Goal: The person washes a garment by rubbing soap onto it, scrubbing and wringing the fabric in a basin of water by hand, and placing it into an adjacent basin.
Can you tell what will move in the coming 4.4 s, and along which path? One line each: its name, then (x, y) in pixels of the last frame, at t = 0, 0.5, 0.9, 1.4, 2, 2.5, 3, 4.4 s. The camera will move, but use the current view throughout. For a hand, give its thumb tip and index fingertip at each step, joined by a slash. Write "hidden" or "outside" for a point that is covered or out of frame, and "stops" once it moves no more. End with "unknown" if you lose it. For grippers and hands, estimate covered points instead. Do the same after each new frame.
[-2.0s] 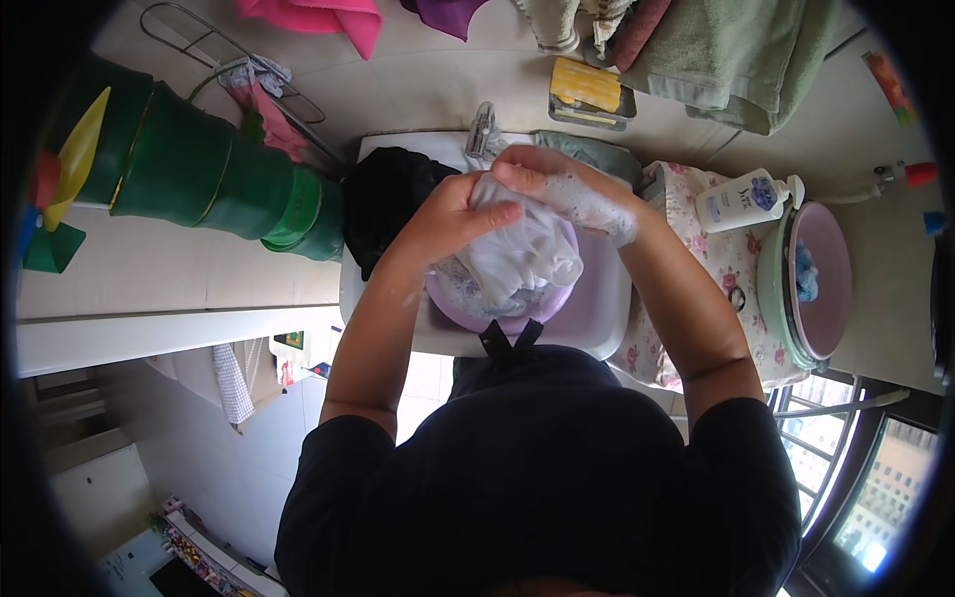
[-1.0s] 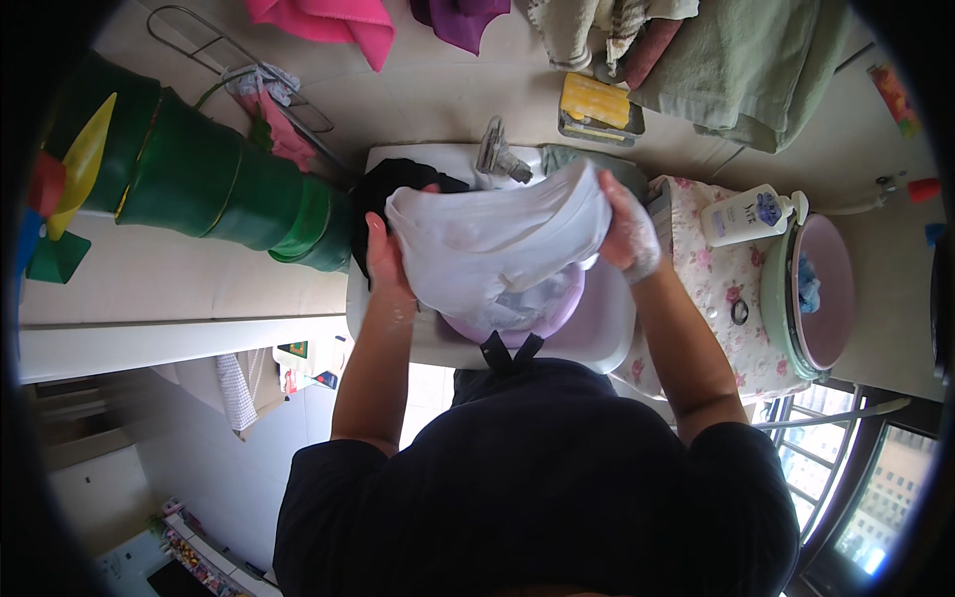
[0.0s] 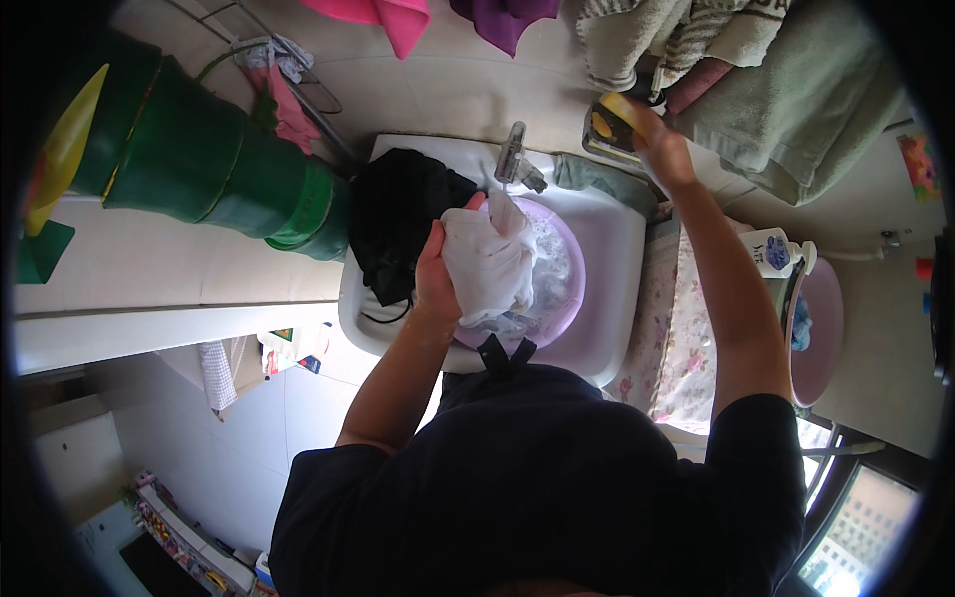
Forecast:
white garment: (489, 263) (514, 297) (495, 288) (509, 301) (515, 280) (508, 306) (509, 300) (502, 276)
yellow soap bar: (621, 113) (501, 253) (470, 237) (508, 262) (494, 242) (500, 237) (483, 239) (440, 277)
left hand: (442, 219)/(486, 199) (453, 219)/(494, 189) (443, 209)/(482, 196) (487, 237)/(508, 216) (483, 226)/(501, 199) (491, 226)/(513, 207) (469, 222)/(501, 202) (416, 249)/(448, 232)
right hand: (640, 135)/(639, 102) (563, 208)/(569, 178) (462, 276)/(473, 272) (501, 231)/(506, 237) (546, 180)/(529, 193) (491, 253)/(495, 241) (487, 243)/(494, 231) (522, 170)/(522, 177)

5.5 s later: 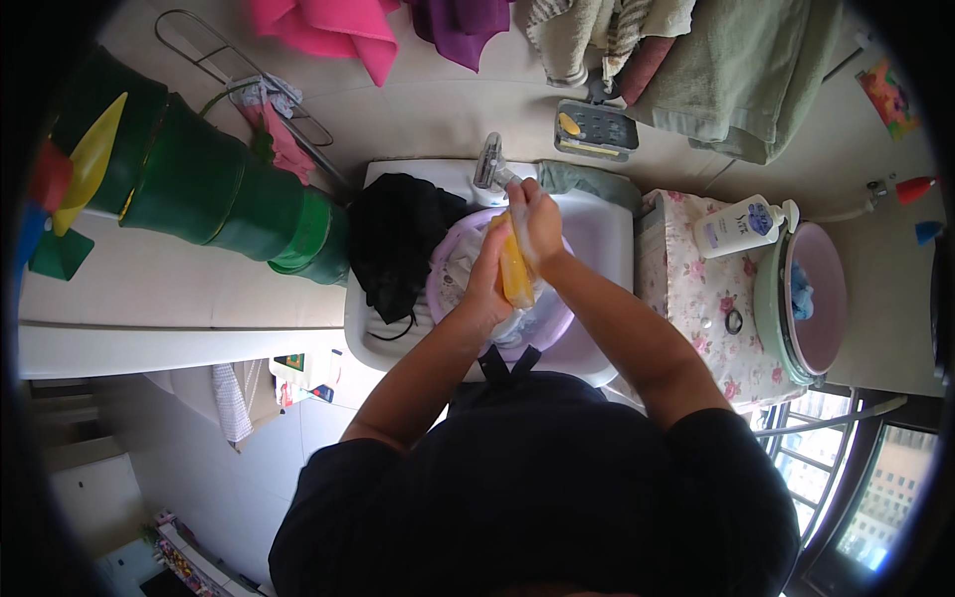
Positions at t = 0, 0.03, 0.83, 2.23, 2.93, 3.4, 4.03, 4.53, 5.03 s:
white garment: (500, 281) (498, 283) (505, 279) (507, 284) (514, 277) (511, 279) (510, 240) (503, 281) (501, 294)
yellow soap bar: (513, 264) (509, 265) (558, 255) (499, 202) (603, 226) (516, 241) (471, 262) (495, 212) (484, 248)
left hand: (483, 223)/(507, 219) (481, 221)/(507, 219) (473, 218)/(512, 218) (458, 227)/(502, 219) (501, 258)/(495, 247) (493, 241)/(526, 228) (454, 242)/(477, 210) (462, 232)/(499, 214) (458, 243)/(483, 229)
right hand: (504, 206)/(506, 213) (508, 200)/(510, 208) (568, 241)/(536, 230) (480, 212)/(500, 181) (624, 175)/(577, 188) (512, 248)/(518, 213) (440, 289)/(441, 246) (479, 216)/(499, 185) (501, 213)/(498, 190)

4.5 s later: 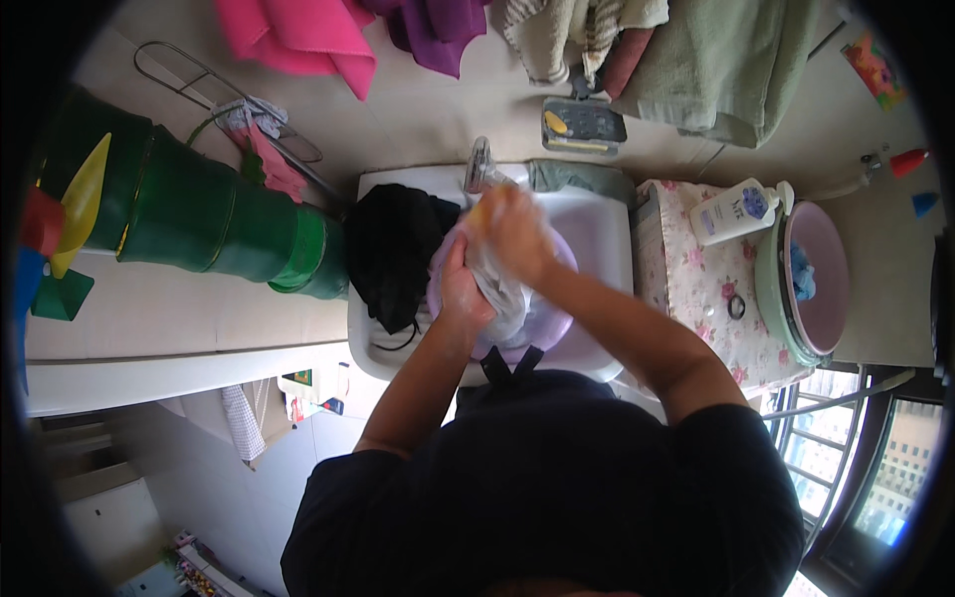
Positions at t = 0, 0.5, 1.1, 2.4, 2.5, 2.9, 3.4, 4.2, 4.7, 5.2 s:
white garment: (500, 287) (499, 300) (503, 297) (498, 266) (496, 268) (505, 269) (507, 299) (511, 276) (512, 268) (506, 284)
yellow soap bar: (486, 218) (478, 257) (482, 245) (590, 119) stops
left hand: (455, 241)/(491, 219) (452, 252)/(477, 236) (463, 239)/(474, 211) (459, 224)/(501, 222) (456, 224)/(498, 222) (447, 209)/(486, 218) (471, 214)/(497, 222) (474, 216)/(493, 217) (474, 205)/(514, 216) (483, 222)/(509, 217)
right hand: (471, 223)/(489, 190) (492, 219)/(488, 195) (488, 207)/(501, 217) (625, 114)/(613, 106) (622, 116)/(618, 109) (548, 213)/(535, 216) (466, 262)/(476, 247) (452, 276)/(460, 253) (550, 177)/(540, 181) (478, 264)/(485, 261)

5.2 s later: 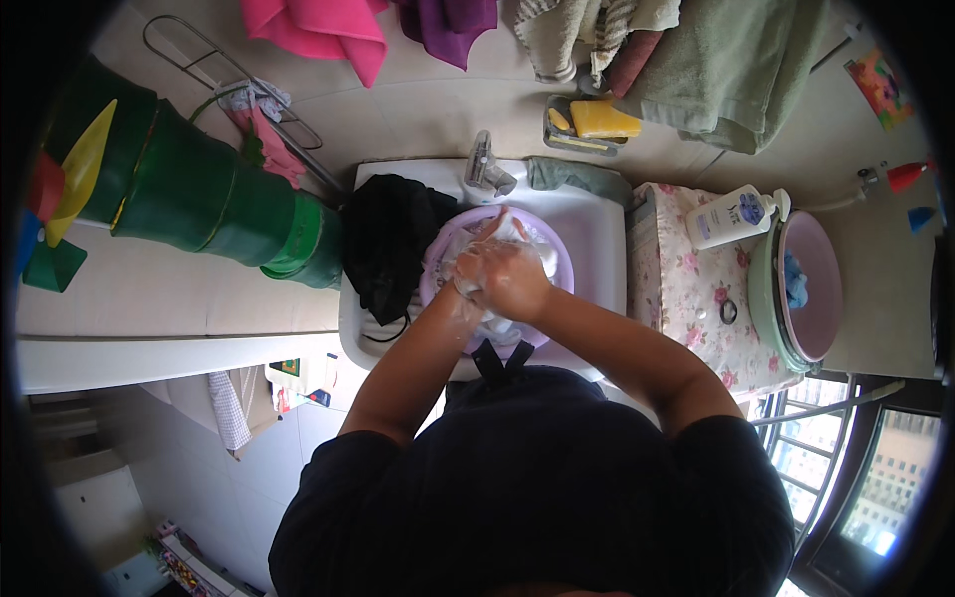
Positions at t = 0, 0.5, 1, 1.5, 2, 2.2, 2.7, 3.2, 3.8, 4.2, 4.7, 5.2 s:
white garment: (504, 276) (508, 271) (505, 275) (518, 256) (503, 279) (507, 273) (500, 290) (511, 266) (497, 225) (503, 201) (514, 213) (508, 218)
left hand: (485, 214)/(511, 210) (501, 210)/(522, 202) (496, 213)/(522, 207) (476, 266)/(475, 241) (493, 218)/(515, 218) (481, 216)/(504, 214) (483, 205)/(489, 193) (478, 200)/(507, 214) (419, 165)/(413, 165) (395, 127)/(401, 143) (436, 194)/(423, 163) (452, 152)/(471, 135)
right hand: (478, 254)/(485, 252) (494, 186)/(500, 184) (492, 188)/(504, 196) (572, 167)/(556, 184) (487, 205)/(496, 199) (466, 228)/(479, 221) (475, 228)/(479, 206) (515, 171)/(524, 171) (633, 157)/(616, 137) (650, 126)/(634, 116) (646, 126)/(632, 119) (586, 173)/(557, 146)

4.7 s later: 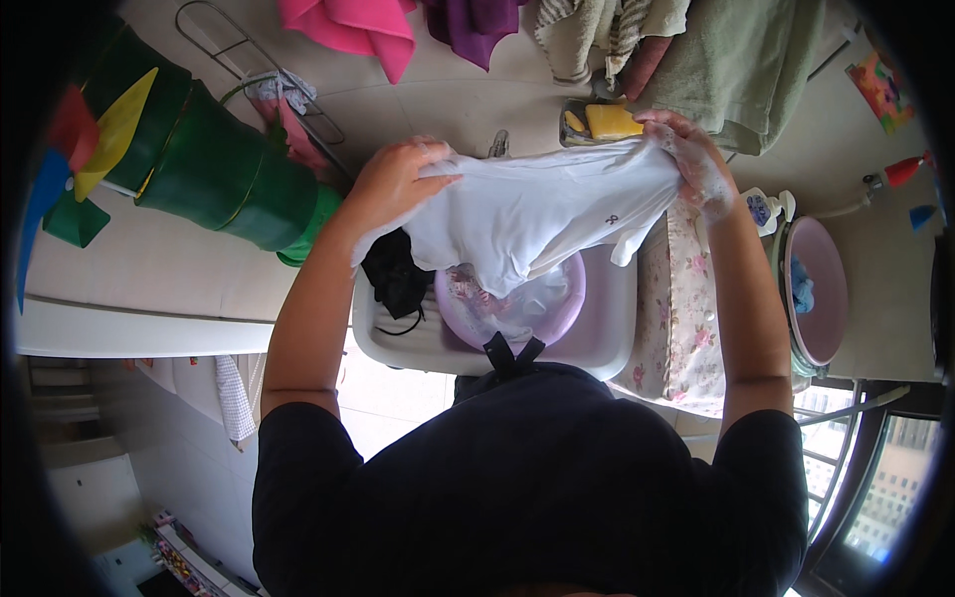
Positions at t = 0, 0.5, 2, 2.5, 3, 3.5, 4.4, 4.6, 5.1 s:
white garment: (530, 206) (525, 210) (544, 186) (532, 196) (514, 238) (518, 206) (546, 189) (551, 184) (511, 199)
left hand: (456, 185)/(445, 157) (473, 145)/(491, 131) (507, 231)/(507, 188) (481, 159)/(509, 149) (506, 180)/(524, 165) (462, 228)/(468, 206) (385, 157)/(376, 141) (429, 161)/(362, 116) (348, 164)/(348, 150)
right hand: (655, 127)/(642, 120) (599, 168)/(572, 143) (619, 128)/(591, 121) (590, 161)/(578, 139) (494, 180)/(502, 159) (592, 140)/(580, 142) (649, 130)/(619, 122) (647, 130)/(615, 120) (667, 144)/(648, 134)

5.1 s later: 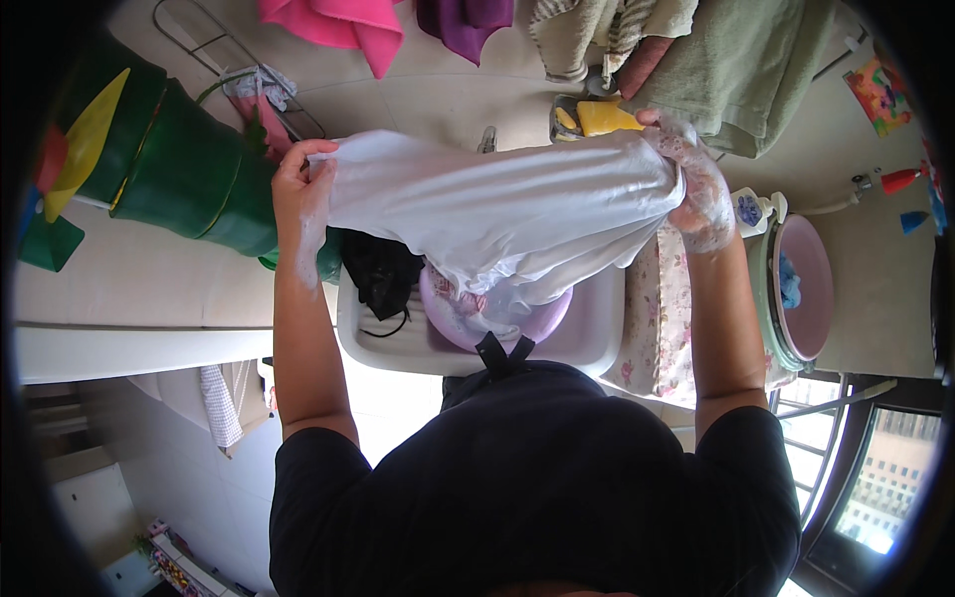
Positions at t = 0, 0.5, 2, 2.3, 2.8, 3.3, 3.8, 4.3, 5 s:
white garment: (507, 201) (528, 200) (566, 170) (566, 157) (458, 243) (475, 223) (484, 224) (501, 231) (493, 250)
yellow soap bar: (609, 118) (609, 118) (609, 118) (609, 118) (609, 118) (603, 119) (604, 141) (472, 197) (487, 179)
left hand: (334, 163)/(334, 148) (420, 180)/(466, 133) (511, 3)/outside (427, 18)/outside (406, 208)/(452, 172) (411, 188)/(471, 156) (423, 185)/(475, 159) (472, 184)/(494, 160) (456, 194)/(489, 166)
right hand: (670, 148)/(651, 137) (592, 52)/(550, 54) (664, 23)/outside (640, 16)/outside (575, 144)/(580, 120) (613, 142)/(598, 102) (617, 152)/(606, 119) (458, 230)/(441, 191) (473, 199)/(488, 173)

